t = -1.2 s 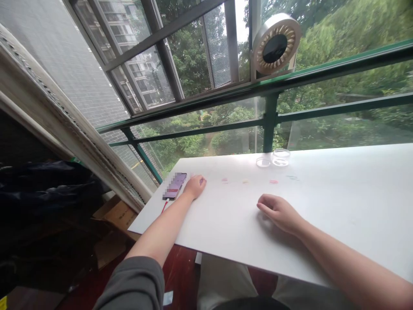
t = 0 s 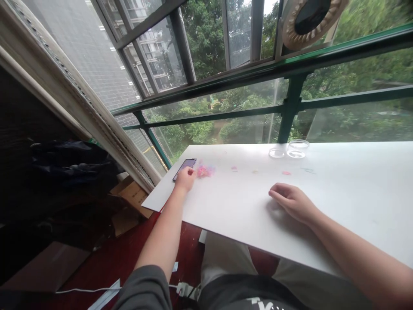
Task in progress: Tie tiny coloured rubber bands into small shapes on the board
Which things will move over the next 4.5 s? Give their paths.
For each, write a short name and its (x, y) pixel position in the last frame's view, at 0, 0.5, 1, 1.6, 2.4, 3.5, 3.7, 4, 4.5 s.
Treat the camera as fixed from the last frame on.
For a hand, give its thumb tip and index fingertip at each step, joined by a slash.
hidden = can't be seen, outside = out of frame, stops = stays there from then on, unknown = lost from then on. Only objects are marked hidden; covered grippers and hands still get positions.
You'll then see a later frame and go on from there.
tiny pale rubber band: hidden hidden (213, 173) (268, 185) (271, 189) stops
left hand: (196, 173)/(195, 174) (197, 181)/(197, 181) (213, 175)/(214, 175) (266, 187)/(268, 187) (270, 190)/(268, 191) stops
right hand: (268, 193)/(272, 200) (268, 192)/(270, 197) (269, 193)/(270, 197) (269, 191)/(273, 192) (274, 191)/(274, 192) stops

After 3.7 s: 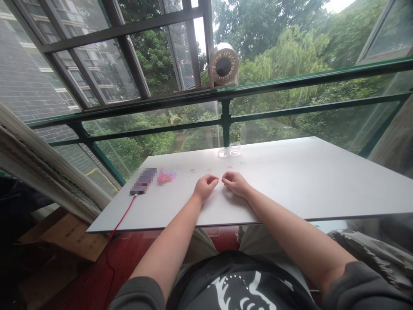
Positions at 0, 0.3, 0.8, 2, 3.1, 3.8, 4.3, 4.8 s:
tiny pale rubber band: (220, 179) (221, 180) (220, 180) (209, 168) hidden hidden hidden hidden
left hand: (218, 181)/(218, 181) (220, 183)/(219, 182) (219, 182)/(219, 183) (208, 169)/(209, 170) (167, 161)/(169, 160) (163, 188)/(163, 189) (161, 185)/(159, 190) (161, 172)/(161, 173)

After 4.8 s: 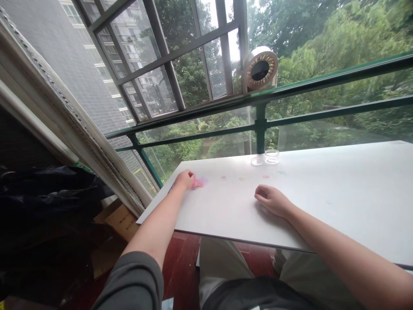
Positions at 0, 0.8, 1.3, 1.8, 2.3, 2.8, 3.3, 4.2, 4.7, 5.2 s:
tiny pink rubber band: hidden hidden hidden hidden hidden hidden hidden hidden (199, 176) (219, 180)
left hand: (194, 177)/(194, 178) (199, 179)/(200, 178) (195, 173)/(196, 176) (193, 172)/(195, 172) (195, 176)/(195, 177) (196, 178)/(197, 178) (199, 178)/(197, 178) (200, 174)/(199, 176) (199, 177)/(196, 177) (220, 182)/(216, 177)

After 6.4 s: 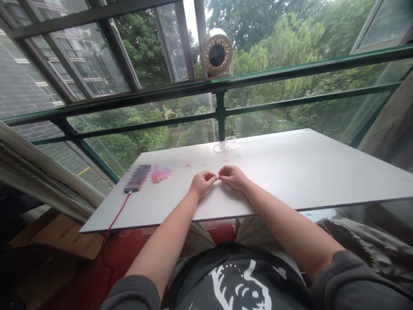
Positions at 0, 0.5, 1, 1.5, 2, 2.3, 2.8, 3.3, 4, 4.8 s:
tiny pink rubber band: (217, 177) (218, 177) (217, 177) (217, 177) (217, 176) (216, 176) (207, 173) (216, 175) stops
left hand: (217, 179)/(216, 179) (216, 178)/(216, 179) (216, 178)/(216, 180) (217, 179)/(217, 179) (216, 178)/(215, 177) (215, 177)/(214, 177) (208, 172)/(208, 173) (215, 177)/(214, 177) stops

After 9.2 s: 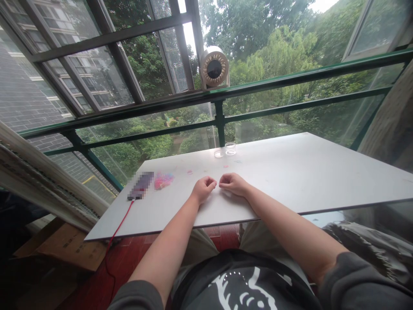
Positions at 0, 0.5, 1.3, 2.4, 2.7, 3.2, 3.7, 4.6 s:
tiny pink rubber band: (217, 183) (218, 183) (218, 183) (218, 183) (218, 183) (218, 184) (218, 183) (194, 174)
left hand: (216, 184)/(215, 185) (216, 184)/(215, 186) (217, 184)/(215, 186) (217, 185)/(216, 186) (217, 184)/(216, 186) (216, 185)/(215, 187) (215, 185)/(214, 186) (194, 173)/(194, 175)

